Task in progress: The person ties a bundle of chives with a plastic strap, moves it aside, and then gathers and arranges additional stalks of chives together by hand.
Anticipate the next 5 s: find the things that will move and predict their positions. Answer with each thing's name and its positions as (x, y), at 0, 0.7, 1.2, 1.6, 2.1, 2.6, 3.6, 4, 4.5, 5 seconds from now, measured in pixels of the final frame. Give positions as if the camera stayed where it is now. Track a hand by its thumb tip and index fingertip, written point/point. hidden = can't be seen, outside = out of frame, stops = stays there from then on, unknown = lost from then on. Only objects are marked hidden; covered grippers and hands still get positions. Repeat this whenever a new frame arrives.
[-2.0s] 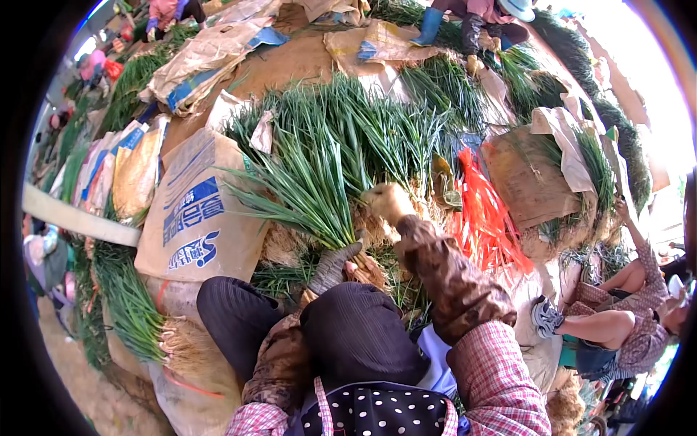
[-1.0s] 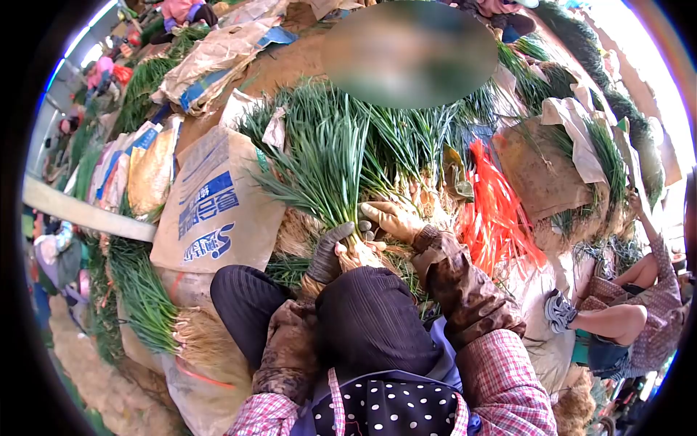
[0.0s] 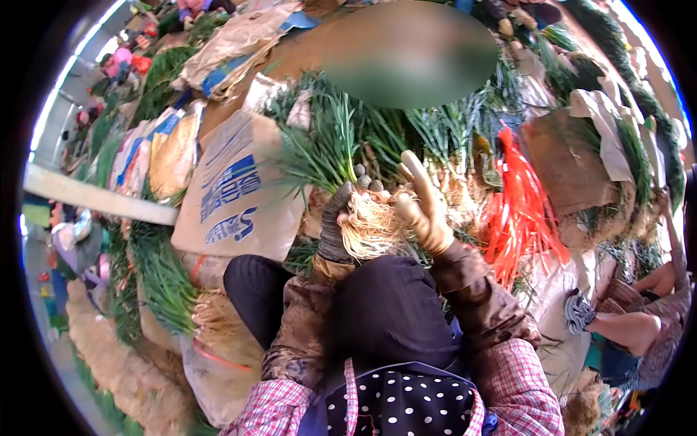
handful of green chives: (343, 169) (262, 216) (221, 221) (214, 227) (233, 224) (250, 236) (287, 215) (285, 218) (302, 200) (303, 220)
left hand: (344, 188)/(366, 175) (258, 255)/(276, 229) (231, 298)/(241, 283) (227, 306)/(233, 293) (248, 303)/(256, 285) (259, 306)/(275, 288) (309, 246)/(317, 246) (309, 240)/(315, 237) (338, 244)/(332, 243) (328, 252)/(331, 246)
right hand: (396, 204)/(404, 158) (386, 211)/(381, 194) (377, 164)/(379, 151) (329, 204)/(318, 175) (341, 168)/(336, 170) (343, 139)/(339, 141) (297, 212)/(301, 203) (329, 201)/(314, 189) (303, 231)/(296, 214) (336, 191)/(334, 183)

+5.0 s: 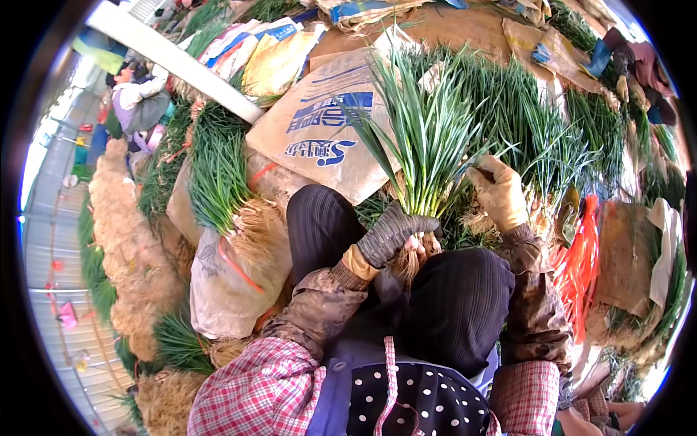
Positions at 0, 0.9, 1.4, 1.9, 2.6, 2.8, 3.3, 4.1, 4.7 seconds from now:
handful of green chives: (425, 180) (460, 164) (443, 169) (401, 181) (207, 205) (208, 202) (191, 198) (236, 194) hidden
left hand: (436, 223)/(437, 217) (426, 235)/(421, 221) (436, 246)/(432, 235) (412, 252)/(409, 250) (229, 192)/(234, 192) (230, 193)/(234, 195) (210, 204)/(217, 203) (206, 225)/(208, 221) (220, 226)/(221, 229)
right hand: (466, 171)/(467, 162) (458, 191)/(457, 186) (489, 158)/(485, 169) (487, 170)/(488, 175) (492, 248)/(491, 244) (494, 249)/(493, 242) (279, 182)/(275, 155) (267, 214)/(267, 198) (238, 218)/(242, 198)

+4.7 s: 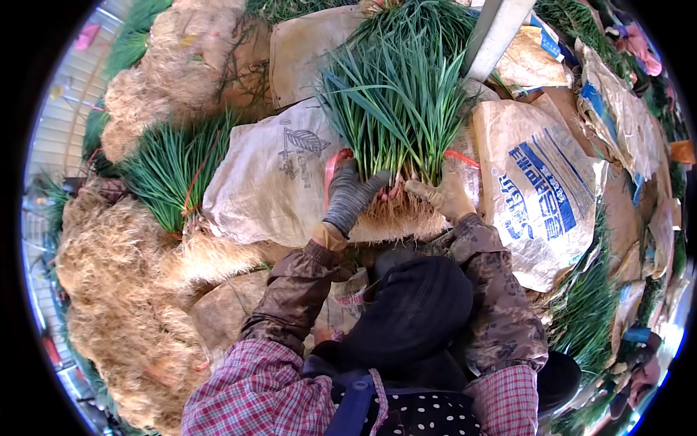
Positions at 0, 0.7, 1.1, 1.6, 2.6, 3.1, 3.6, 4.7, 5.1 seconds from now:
large bundle of green chives: (397, 142) (397, 131) (403, 134) (390, 140) (386, 121) (362, 134) (381, 137) (393, 128) (405, 130)
red plastic strap: (331, 169) (331, 169) (331, 169) (334, 164) (370, 139) (354, 168) (408, 157) (405, 156) (407, 169)
left hand: (386, 171)/(374, 164) (407, 157)/(395, 161) (408, 158)/(382, 155) (346, 186)/(340, 172) (364, 156)/(364, 152) (402, 162)/(403, 158) (407, 164)/(412, 156) (394, 169)/(393, 165) (399, 171)/(391, 165)
right hand: (411, 186)/(427, 160) (405, 186)/(428, 152) (411, 242)/(415, 232) (482, 175)/(482, 163) (408, 159)/(413, 162) (408, 171)/(413, 175) (372, 229)/(368, 229) (357, 198)/(360, 192) (362, 200)/(369, 191)

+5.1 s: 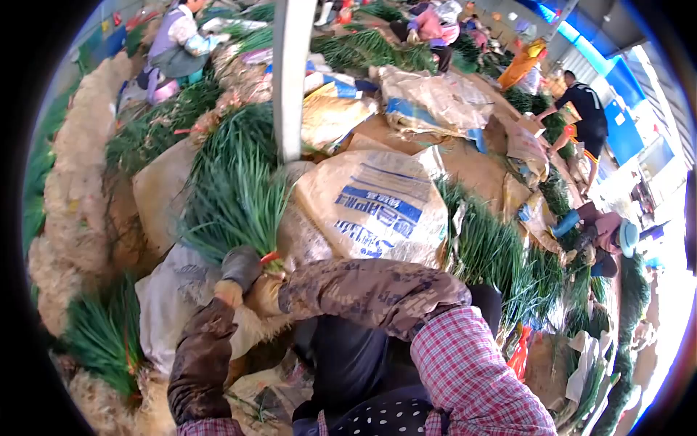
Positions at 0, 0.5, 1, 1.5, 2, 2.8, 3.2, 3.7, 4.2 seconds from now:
large bundle of green chives: (248, 231) (243, 246) (228, 238) (238, 243) (234, 240) (246, 235) (246, 227) (244, 230) (241, 234)
red plastic strap: (269, 258) (241, 272) (233, 274) (244, 261) (249, 258) (243, 254) (242, 249) (247, 260) (264, 257)
left hand: (259, 261)/(252, 260) (279, 270)/(279, 270) (283, 267)/(284, 269) (245, 265)/(241, 259) (250, 262)/(238, 247) (238, 245)/(238, 245) (245, 245)/(241, 243) (250, 259)/(249, 252) (252, 261)/(251, 253)
right hand: (246, 294)/(248, 286) (272, 313)/(270, 308) (231, 279)/(236, 271) (257, 258)/(262, 252) (261, 262)/(263, 255) (259, 259)/(239, 238) (257, 258)/(245, 242) (259, 257)/(249, 241) (259, 252)/(252, 239)

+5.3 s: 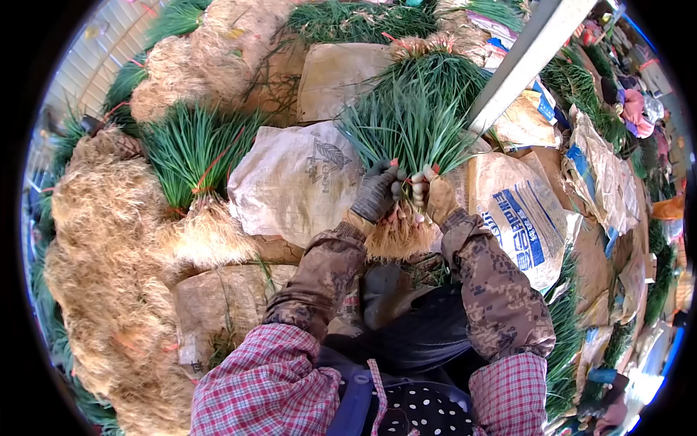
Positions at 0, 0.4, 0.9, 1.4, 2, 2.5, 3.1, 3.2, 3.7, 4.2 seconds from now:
large bundle of green chives: (408, 158) (409, 161) (404, 159) (410, 159) (409, 158) (401, 159) (390, 158) (385, 156) (393, 153) (407, 167)
red plastic strap: (412, 178) (403, 186) (400, 186) (408, 192) (433, 183) (391, 190) (369, 196) (364, 196) (387, 190) (377, 203)
left hand: (393, 166)/(393, 164) (395, 190)/(394, 185) (413, 222)/(414, 212) (400, 160)/(387, 142) (420, 178)/(425, 168) (421, 195)/(426, 211) (410, 193)/(410, 205) (411, 191)/(414, 203) (418, 186)/(425, 196) (414, 193)/(422, 199)
right hand: (427, 165)/(412, 178) (430, 170)/(419, 185) (432, 176)/(422, 188) (431, 179)/(421, 190) (428, 179)/(422, 195) (426, 177)/(417, 196) (397, 221)/(402, 234) (396, 224)/(395, 239) (432, 209)/(437, 210) (403, 253)/(413, 256)

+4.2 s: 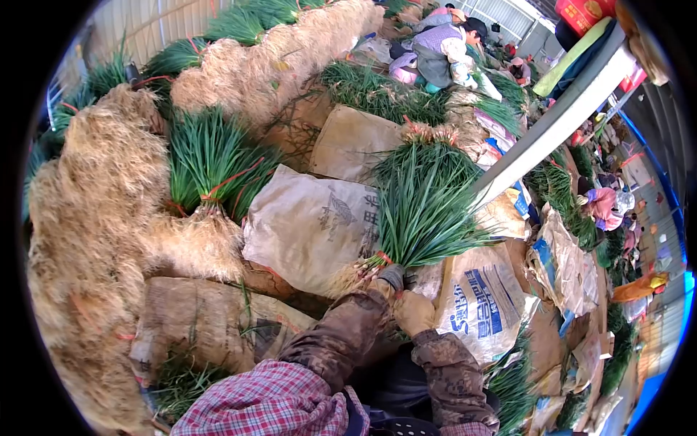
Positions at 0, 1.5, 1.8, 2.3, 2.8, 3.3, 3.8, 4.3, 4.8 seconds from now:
large bundle of green chives: (412, 234) (375, 221) (378, 222) (373, 222) (370, 226) (369, 228) (367, 233) (366, 231) (378, 232)
red plastic strap: (383, 257) (351, 231) (351, 234) (351, 234) (343, 242) (341, 256) (341, 263) (350, 259) (355, 276)
left hand: (411, 256)/(416, 262) (337, 228)/(334, 215) (342, 257)/(333, 222) (335, 255)/(335, 215) (335, 237)/(334, 222) (339, 232)/(337, 219) (336, 232)/(336, 226) (340, 230)/(338, 213) (354, 222)/(352, 218)
right hand: (397, 300)/(403, 304) (362, 236)/(359, 243) (363, 240)/(359, 247) (362, 240)/(358, 247) (344, 252)/(340, 257) (344, 272)/(338, 277) (344, 287)/(337, 293) (363, 289)/(356, 285) (360, 295)/(354, 294)

